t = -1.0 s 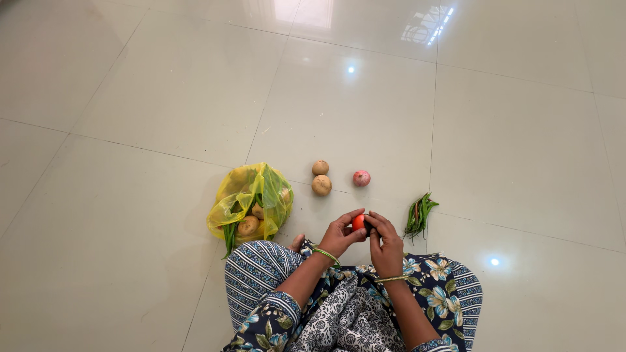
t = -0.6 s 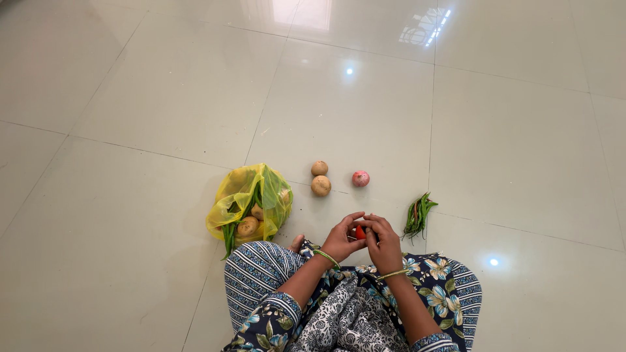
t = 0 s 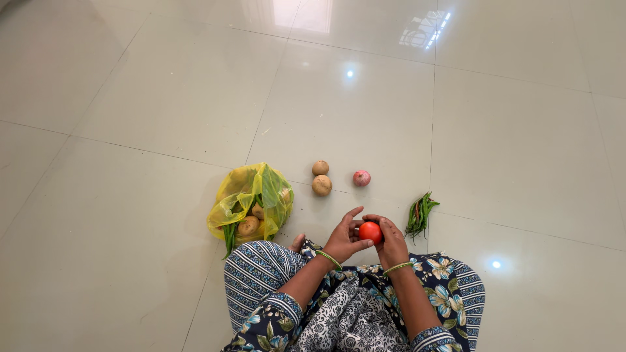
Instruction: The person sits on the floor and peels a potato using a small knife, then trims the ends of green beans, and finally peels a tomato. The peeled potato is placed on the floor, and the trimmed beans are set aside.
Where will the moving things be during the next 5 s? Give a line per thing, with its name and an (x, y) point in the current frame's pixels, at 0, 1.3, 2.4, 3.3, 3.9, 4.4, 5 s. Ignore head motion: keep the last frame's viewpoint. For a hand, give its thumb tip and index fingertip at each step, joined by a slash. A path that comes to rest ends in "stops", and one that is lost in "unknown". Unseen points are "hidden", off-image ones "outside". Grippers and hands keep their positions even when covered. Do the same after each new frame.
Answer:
red tomato: (370, 233) (367, 236) (359, 219) (365, 221) (354, 221) (366, 230) (358, 219)
small black cloth: (380, 236) (376, 239) (368, 231) (370, 234) (364, 233) (374, 233) (364, 236)
left hand: (372, 243)/(361, 208) (371, 245)/(366, 225) (365, 228)/(350, 214) (368, 231)/(362, 210) (358, 231)/(350, 211) (367, 239)/(365, 218) (360, 228)/(353, 209)
right hand: (384, 219)/(369, 218) (382, 226)/(370, 220) (371, 230)/(371, 216) (377, 226)/(369, 221) (367, 231)/(367, 222) (377, 228)/(374, 220) (370, 230)/(366, 221)

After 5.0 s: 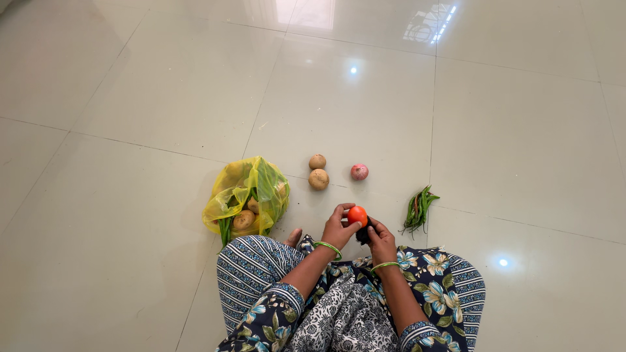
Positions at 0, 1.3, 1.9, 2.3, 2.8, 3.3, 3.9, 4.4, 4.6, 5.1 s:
red tomato: (357, 216) (370, 232) (358, 216) (351, 215) (363, 231) (371, 225) (359, 218) (366, 230) (370, 232) (369, 225)
small black cloth: (364, 233) (372, 221) (364, 231) (359, 230) (371, 228) (375, 216) (366, 228) (372, 226) (377, 227) (377, 220)
left hand: (359, 225)/(353, 206) (373, 241)/(361, 211) (363, 224)/(354, 204) (358, 222)/(348, 203) (369, 240)/(355, 209) (370, 232)/(358, 209) (362, 225)/(354, 210) (370, 240)/(364, 220) (372, 241)/(367, 221) (370, 235)/(366, 215)
right hand: (370, 227)/(366, 218) (384, 221)/(369, 220) (370, 223)/(364, 216) (365, 225)/(364, 215) (377, 219)/(366, 217) (386, 217)/(367, 214) (372, 221)/(368, 210) (378, 219)/(366, 216) (385, 218)/(370, 217) (388, 218)/(368, 213)

